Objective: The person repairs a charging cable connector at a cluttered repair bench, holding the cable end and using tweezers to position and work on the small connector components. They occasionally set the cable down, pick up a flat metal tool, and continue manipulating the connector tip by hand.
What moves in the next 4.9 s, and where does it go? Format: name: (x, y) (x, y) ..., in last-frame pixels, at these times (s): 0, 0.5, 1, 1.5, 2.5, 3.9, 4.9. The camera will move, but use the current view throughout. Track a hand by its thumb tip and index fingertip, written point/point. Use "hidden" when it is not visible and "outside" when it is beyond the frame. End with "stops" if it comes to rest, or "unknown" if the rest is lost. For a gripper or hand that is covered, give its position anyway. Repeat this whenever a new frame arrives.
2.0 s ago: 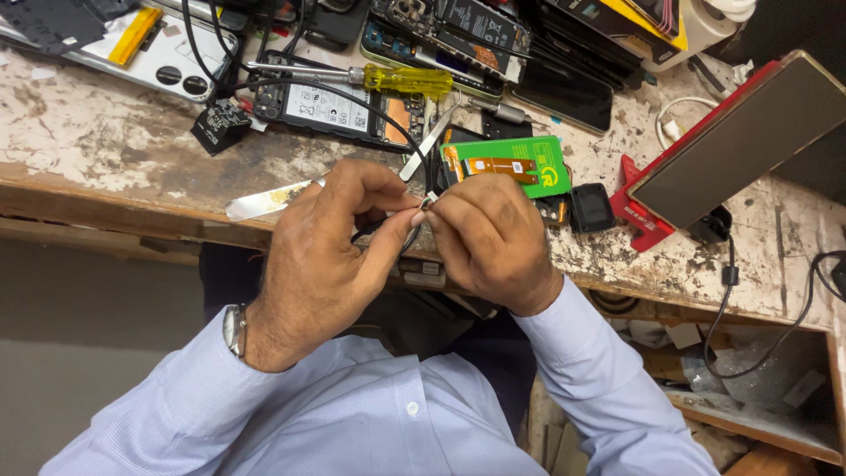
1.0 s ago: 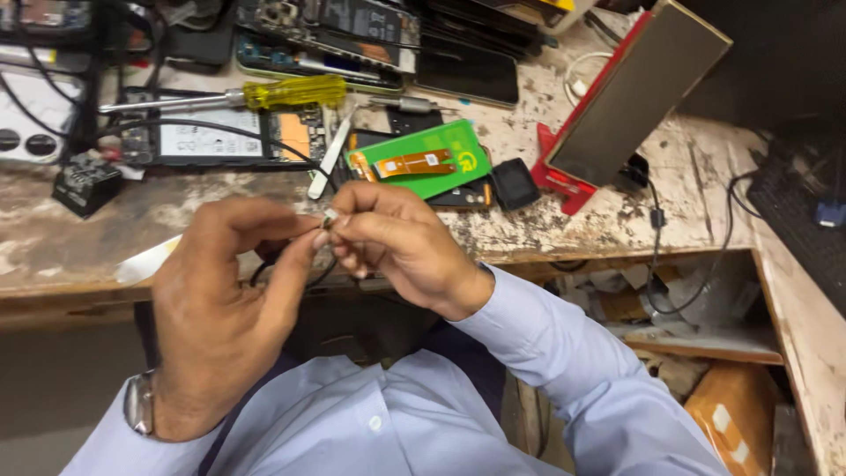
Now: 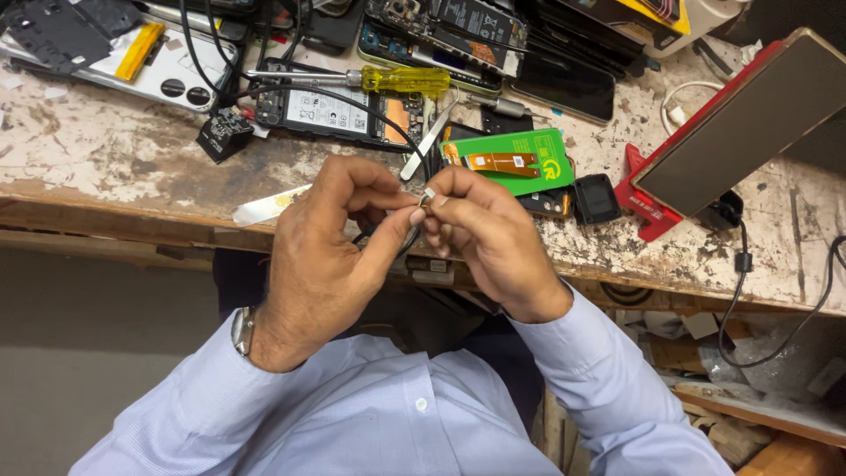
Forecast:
black cable with white connector: (412, 234) (414, 231) (422, 215) (409, 230) (390, 215) (425, 207) (414, 193)
curved metal tweezers: (427, 141) (427, 141) (427, 141) (427, 141) (427, 141) (427, 141) (519, 94)
left hand: (411, 211)/(382, 186) (414, 210)/(383, 185) (404, 206)/(376, 179) (391, 192)/(378, 164) (382, 177)/(379, 143) (351, 169)/(353, 174) (361, 149)/(370, 159)
right hand: (439, 200)/(430, 204) (430, 205)/(438, 198) (452, 197)/(451, 189) (416, 189)/(416, 171) (401, 189)/(412, 167) (475, 120)/(468, 106) (514, 97)/(505, 90)

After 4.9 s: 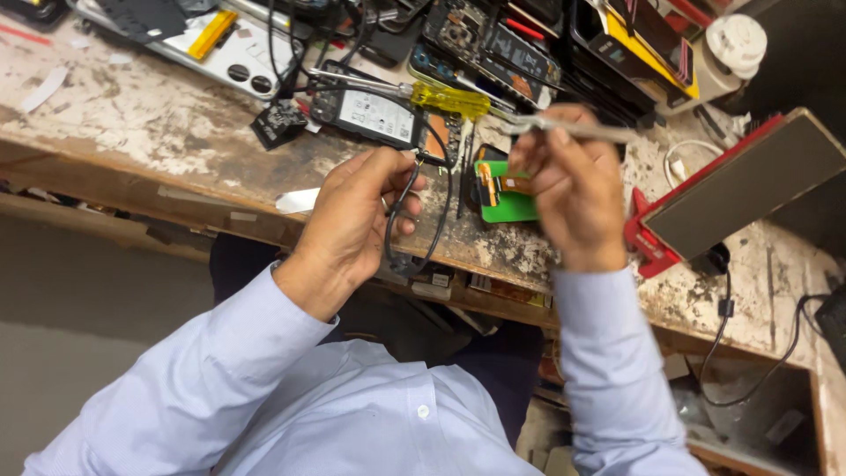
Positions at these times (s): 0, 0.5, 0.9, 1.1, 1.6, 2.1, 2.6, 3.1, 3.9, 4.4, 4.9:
black cable with white connector: (446, 205) (432, 241) (430, 242) (430, 240) (431, 241) (432, 240) (431, 245) (431, 248) (430, 248) (430, 252) (432, 255)
curved metal tweezers: (566, 127) (544, 227) (528, 220) (529, 220) (530, 218) (533, 218) (538, 218) (533, 220) (532, 220) (533, 220) (539, 217)
left hand: (403, 157)/(408, 167) (433, 205)/(435, 216) (431, 208)/(432, 220) (429, 210)/(430, 222) (426, 212)/(430, 224) (425, 213)/(429, 224) (427, 217)/(432, 225) (429, 221)/(431, 228) (426, 219)/(429, 226) (427, 225)/(429, 228) (430, 225)/(432, 233)
right hand: (551, 129)/(543, 123) (514, 229)/(520, 217) (506, 226)/(505, 221) (503, 229)/(505, 221) (498, 228)/(502, 221) (502, 229)/(503, 222) (502, 231)/(506, 224) (496, 233)/(499, 226) (495, 231)/(499, 224) (495, 231)/(498, 225) (500, 231)/(510, 223)

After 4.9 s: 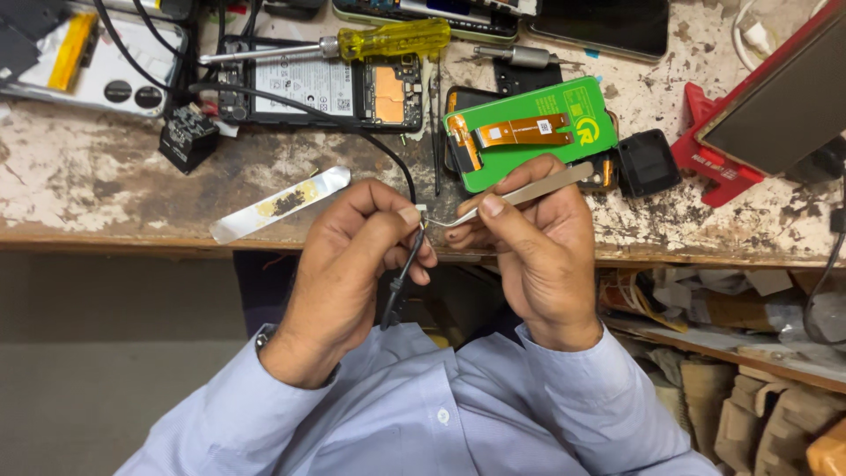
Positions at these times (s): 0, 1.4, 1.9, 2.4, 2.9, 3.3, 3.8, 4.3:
black cable with white connector: (416, 246) (437, 254) (439, 255) (446, 258) (442, 256) (436, 246) (430, 237) (423, 232)
curved metal tweezers: (514, 197) (518, 190) (517, 190) (518, 189) (517, 188) (518, 187) (585, 196) (501, 245)
left hand: (406, 211)/(411, 219) (420, 212)/(421, 226) (421, 217)/(419, 232) (421, 218)/(422, 234) (415, 218)/(424, 231) (408, 210)/(417, 222) (396, 200)/(410, 210) (393, 206)/(401, 206)
right hand: (495, 198)/(509, 184) (505, 193)/(512, 177) (503, 194)/(510, 180) (503, 195)/(507, 182) (502, 192)/(508, 182) (502, 189)/(510, 174) (612, 178)/(568, 189) (446, 236)/(452, 218)

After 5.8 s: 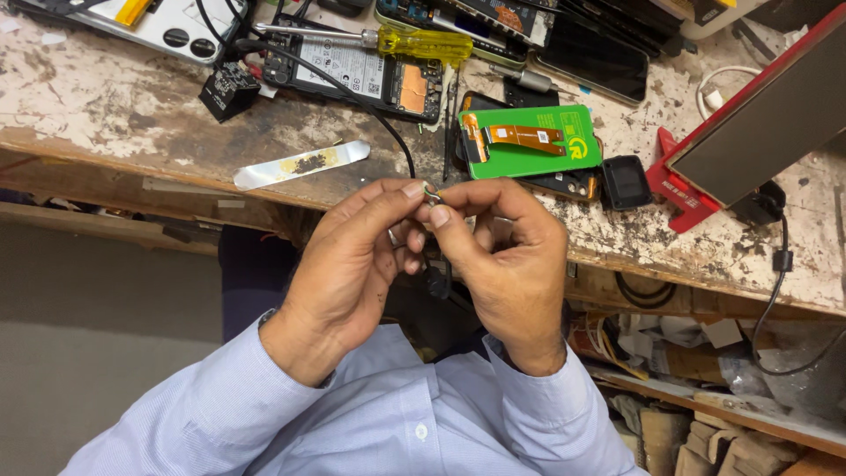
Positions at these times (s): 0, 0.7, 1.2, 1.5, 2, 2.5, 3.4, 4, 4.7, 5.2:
black cable with white connector: (426, 212) (429, 212) (439, 229) (420, 219) (419, 199) (424, 190) (423, 199) stops
curved metal tweezers: hidden hidden (529, 216) (528, 216) (547, 214) (521, 217) (509, 236) (511, 244) (515, 228) (524, 215)
left hand: (407, 190)/(420, 196) (406, 196)/(425, 204) (422, 207)/(417, 185) (419, 209)/(426, 180) (409, 203)/(413, 177) (414, 208)/(424, 177) (414, 205)/(419, 179) stops
right hand: (438, 211)/(442, 201) (442, 212)/(444, 199) (451, 212)/(480, 202) (475, 199)/(471, 219) (619, 206)/(521, 187) (499, 206)/(495, 196) (474, 226)/(489, 205) (470, 230)/(482, 208) (485, 216)/(491, 196) (491, 209)/(516, 196)

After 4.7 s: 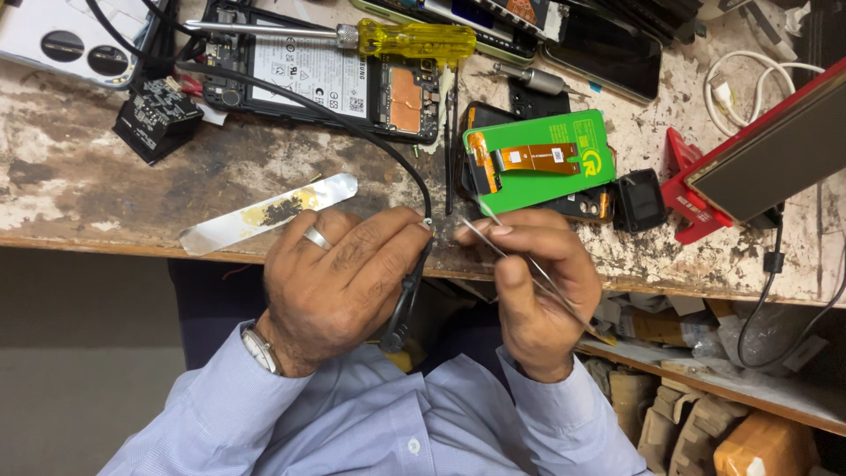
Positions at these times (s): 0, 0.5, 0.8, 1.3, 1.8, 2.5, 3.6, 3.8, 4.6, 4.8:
black cable with white connector: (426, 243) (425, 242) (425, 244) (425, 247) (425, 249) (429, 252) (436, 261) stops
curved metal tweezers: (535, 275) (544, 258) (570, 229) (543, 233) (536, 233) (538, 236) (541, 237) (540, 247) (540, 220) (540, 218)
left hand: (416, 244)/(420, 225) (408, 244)/(418, 225) (413, 243)/(421, 227) (413, 248)/(422, 227) (414, 251)/(422, 227) (417, 240)/(418, 217) (414, 262)/(409, 261) (407, 263)/(408, 264) (409, 266)/(407, 268) (411, 269)/(405, 268)
right hand: (500, 262)/(504, 234) (506, 252)/(532, 232) (504, 246)/(520, 233) (492, 245)/(503, 227) (485, 242)/(494, 225) (485, 244)/(497, 226) (479, 250)/(500, 231) (477, 254)/(498, 233) (485, 247)/(497, 223) (484, 250)/(496, 220)

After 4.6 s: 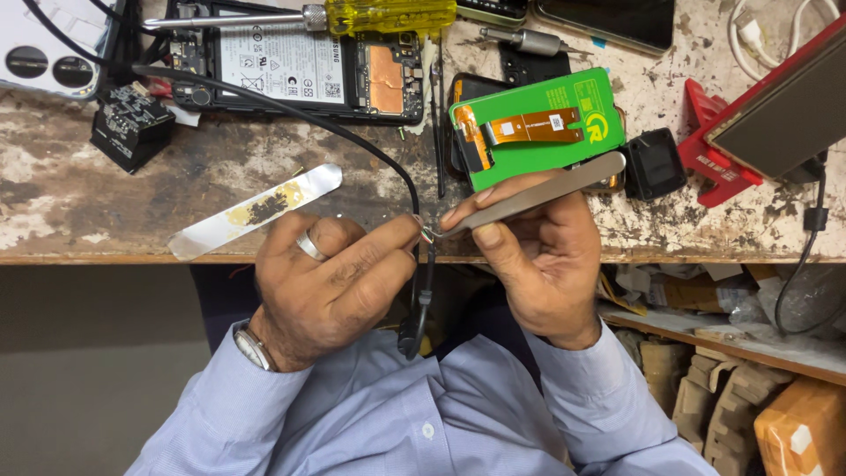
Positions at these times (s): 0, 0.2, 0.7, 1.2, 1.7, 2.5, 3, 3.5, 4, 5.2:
black cable with white connector: (430, 251) (429, 252) (428, 255) (425, 254) (422, 249) (412, 254) (410, 257) (415, 265) (407, 282) (406, 254)
curved metal tweezers: (533, 197) (533, 195) (532, 250) (542, 236) (574, 196) (468, 207) (411, 198) (413, 208) stops
left hand: (405, 254)/(401, 256) (407, 257)/(399, 257) (410, 250)/(399, 249) (410, 246)/(396, 248) (410, 235)/(394, 242) (404, 232)/(378, 239) (403, 233)/(376, 245) (408, 253)/(392, 272) (383, 276)/(386, 267) (388, 296)/(385, 288)
right hand: (482, 228)/(494, 202) (481, 232)/(493, 199) (468, 250)/(485, 229) (475, 247)/(499, 220) (515, 221)/(529, 200) (472, 205)/(471, 188) (434, 214)/(441, 203) (411, 291)/(436, 235) (401, 308)/(429, 265) (410, 282)/(414, 269)

